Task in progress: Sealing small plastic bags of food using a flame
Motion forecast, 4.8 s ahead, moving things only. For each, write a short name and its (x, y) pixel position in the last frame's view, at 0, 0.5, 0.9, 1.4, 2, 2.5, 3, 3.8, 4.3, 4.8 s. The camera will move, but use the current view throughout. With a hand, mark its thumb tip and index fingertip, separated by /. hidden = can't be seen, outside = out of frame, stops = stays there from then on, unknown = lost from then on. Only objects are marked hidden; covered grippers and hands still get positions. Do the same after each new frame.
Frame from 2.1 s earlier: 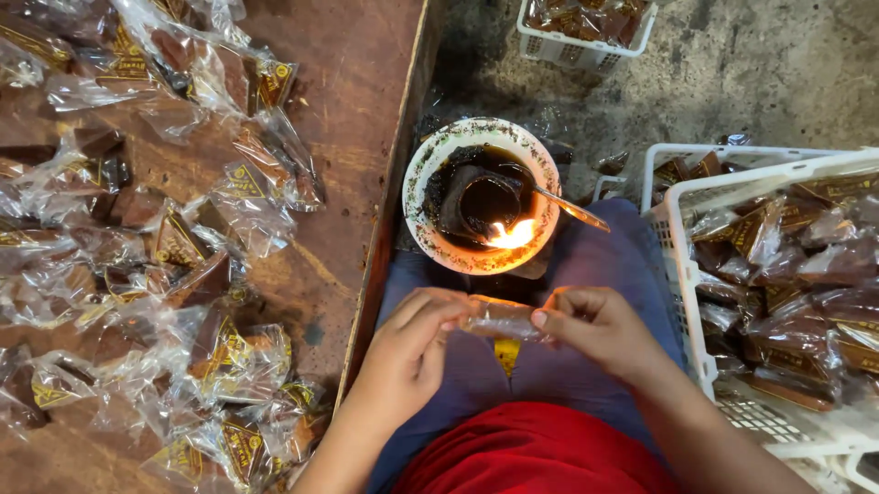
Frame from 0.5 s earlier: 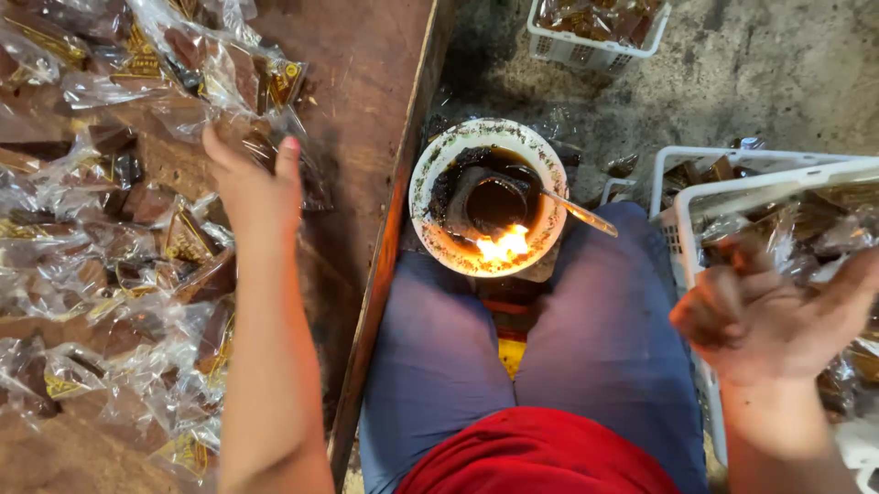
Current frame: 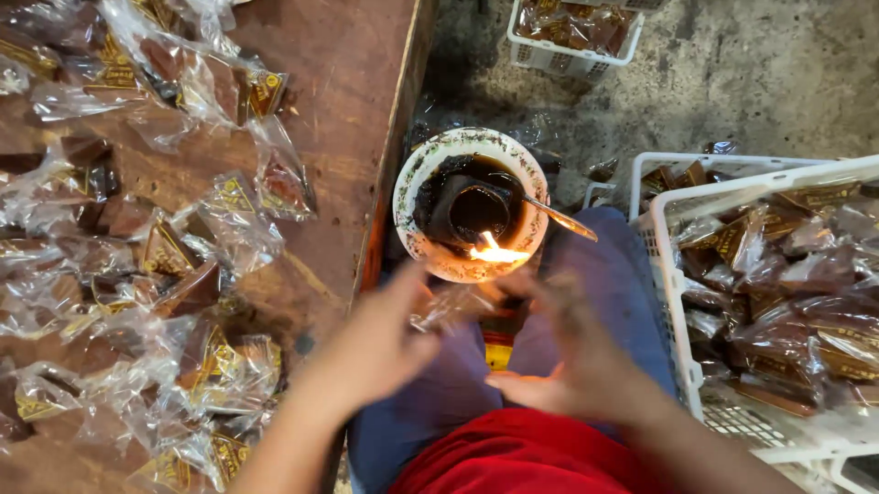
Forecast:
triangular brown food packet: (448, 307) (482, 371) (511, 367) (500, 337) (508, 312) (504, 338) hidden hidden hidden hidden
triangular brown food packet: (283, 181) (283, 181) (283, 181) (283, 181) (283, 181) (283, 181) (298, 156) (546, 353) (531, 325) (508, 324)
left hand: (437, 334)/(434, 252) (462, 366)/(468, 315) (477, 371)/(477, 356) (482, 354)/(470, 337) (513, 338)/(522, 333) (480, 360)/(504, 293) (326, 187)/(308, 161) (522, 306)/(503, 320) (533, 356)/(533, 277) (520, 319)/(531, 314)
right hand: (505, 380)/(511, 273) (490, 405)/(475, 342) (563, 301)/(588, 281) (532, 341)/(547, 345) (508, 287)/(500, 292) (520, 339)/(506, 316) (844, 289)/(701, 346) (644, 297)/(671, 262) (579, 314)/(570, 329) (526, 367)/(524, 303)

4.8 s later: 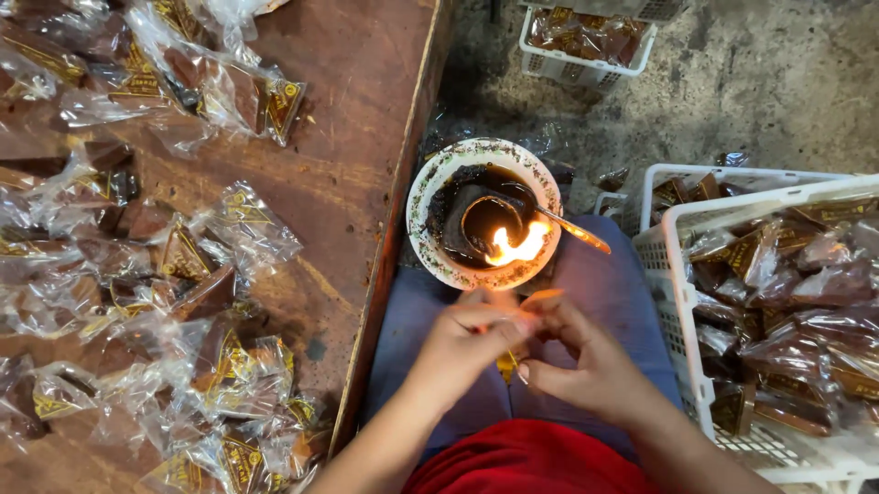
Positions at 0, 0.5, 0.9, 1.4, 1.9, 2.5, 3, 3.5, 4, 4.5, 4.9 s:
triangular brown food packet: (511, 329) (518, 319) (523, 346) hidden hidden hidden hidden hidden hidden hidden hidden
triangular brown food packet: (206, 295) (206, 295) (206, 295) (308, 322) (427, 353) (499, 368) (493, 359) (479, 338) (517, 309) (501, 342) (539, 347)
left hand: (523, 326)/(533, 322) (520, 349)/(505, 323) (505, 365)/(513, 287) (246, 286)/(208, 269) (406, 321)/(410, 277) (471, 344)/(469, 348) (460, 322)/(445, 293) (492, 339)/(509, 336) (495, 334)/(499, 312) (502, 378)/(501, 311) (502, 390)/(496, 309)
right hand: (528, 375)/(527, 311) (525, 318)/(513, 295) (526, 333)/(524, 320) (814, 281)/(682, 312) (494, 389)/(488, 331) (541, 345)/(531, 307) (563, 326)/(537, 337) (506, 391)/(518, 295) (529, 324)/(523, 300) (520, 346)/(518, 332) (555, 379)/(536, 319)

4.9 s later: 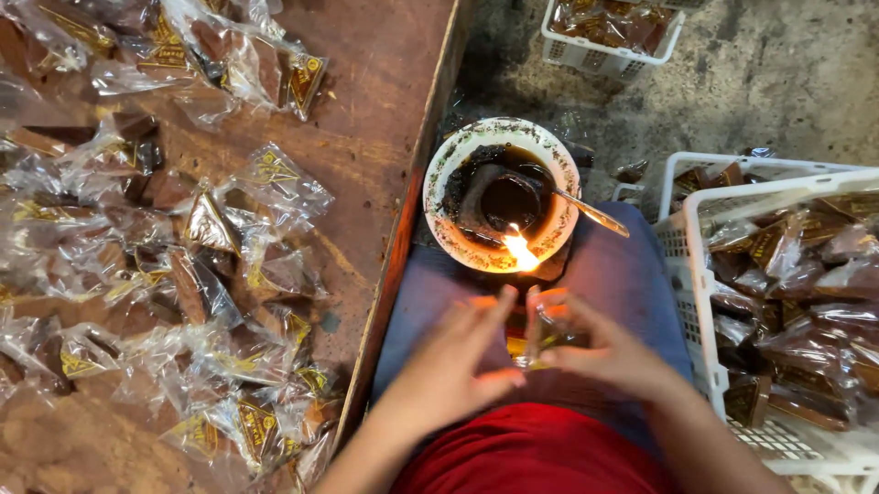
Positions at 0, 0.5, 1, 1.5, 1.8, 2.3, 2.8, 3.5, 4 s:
triangular brown food packet: (282, 272) (279, 261) (334, 241) (489, 332) (508, 334) (509, 311) (510, 347) (509, 322) (680, 353)
left hand: (506, 371)/(502, 290) (296, 265)/(289, 263) (358, 238)/(348, 234) (479, 336)/(468, 276) (474, 344)/(470, 337) (471, 329)/(470, 295) (507, 314)/(526, 315) (516, 354)/(513, 301) (397, 268)/(398, 209)
right hand: (559, 363)/(542, 304) (646, 303)/(559, 318) (540, 346)/(514, 336) (519, 341)/(506, 321) (569, 308)/(552, 289) (557, 315)/(542, 320) (514, 375)/(510, 310) (518, 327)/(521, 316) (636, 291)/(584, 298)

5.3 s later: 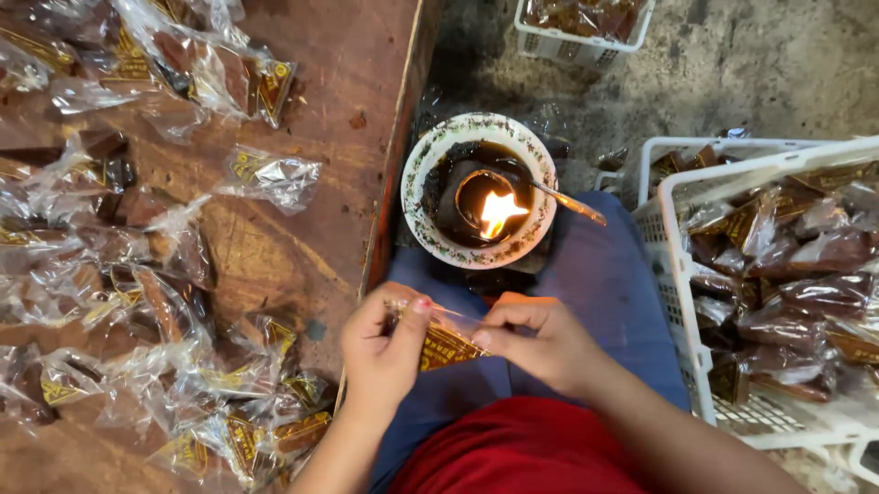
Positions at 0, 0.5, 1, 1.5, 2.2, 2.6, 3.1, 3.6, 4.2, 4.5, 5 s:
triangular brown food packet: (442, 340) (494, 330) (483, 327) (513, 297) (530, 356) hidden hidden hidden hidden hidden hidden
triangular brown food packet: (268, 336) (268, 336) (268, 336) (268, 336) (268, 336) (270, 336) (453, 372) (476, 377) (476, 350) (470, 340) (497, 322)
left hand: (428, 306)/(432, 312) (484, 337)/(485, 315) (457, 299)/(462, 309) (495, 333)/(475, 293) (428, 359)/(396, 284) (271, 334)/(270, 319) (447, 412)/(453, 343) (454, 348)/(455, 343) (452, 371)/(443, 356) (419, 334)/(423, 297) (504, 333)/(499, 318)
right hand: (484, 345)/(480, 351) (534, 346)/(536, 342) (498, 358)/(484, 317) (511, 294)/(507, 280) (547, 356)/(534, 320) (662, 277)/(569, 315) (467, 354)/(457, 341) (457, 431)/(467, 421) (534, 315)/(513, 307) (525, 326)/(517, 330) (537, 310)/(525, 284)

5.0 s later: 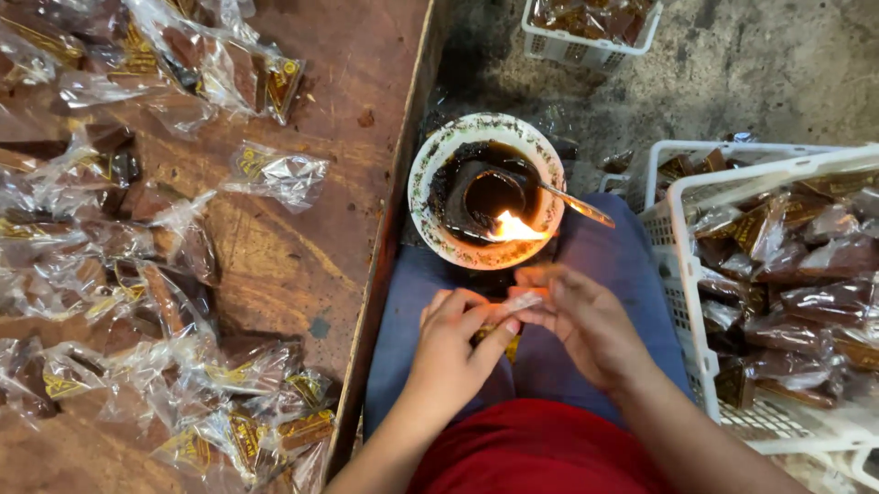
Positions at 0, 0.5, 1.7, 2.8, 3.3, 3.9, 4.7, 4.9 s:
triangular brown food packet: (505, 318) (519, 296) hidden hidden hidden hidden hidden hidden
triangular brown food packet: (173, 301) (173, 301) (152, 309) (499, 324) (508, 327) (511, 289) hidden hidden
left hand: (512, 330)/(508, 314) (500, 303)/(494, 285) (157, 323)/(147, 321) (468, 335)/(462, 337) (510, 344)/(507, 326) (509, 326)/(518, 317) (237, 247)/(193, 233) (207, 248)/(183, 232)
right hand: (545, 307)/(533, 281) (526, 293)/(532, 277) (788, 303)/(697, 337) (537, 330)/(530, 298) (546, 309)/(537, 296) (516, 296)/(508, 276) (815, 251)/(676, 271) (742, 262)/(625, 298)

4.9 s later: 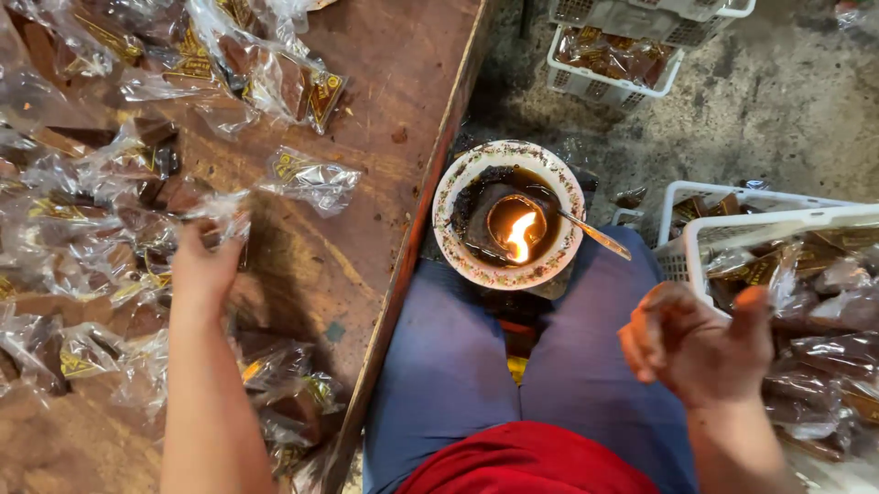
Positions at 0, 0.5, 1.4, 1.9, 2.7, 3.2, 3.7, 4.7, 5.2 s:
triangular brown food packet: (216, 231) (528, 343) (514, 350) (525, 351) (536, 308) (518, 343) (514, 341) hidden hidden
triangular brown food packet: (340, 372) (340, 372) (340, 372) (340, 372) (340, 372) (340, 372) (340, 372) (342, 382) (394, 324)
left hand: (237, 242)/(216, 225) (507, 358)/(516, 328) (484, 335)/(498, 323) (534, 372)/(522, 303) (522, 341)/(525, 321) (507, 370)/(508, 300) (509, 372)/(500, 304) (346, 393)/(342, 368) (384, 353)/(371, 305)
right hand: (761, 290)/(647, 317) (546, 316)/(554, 316) (553, 361)/(545, 321) (560, 333)/(549, 337) (541, 308)/(523, 302) (529, 337)/(528, 322) (547, 348)/(541, 347) (610, 315)/(612, 348) (534, 384)/(530, 315)

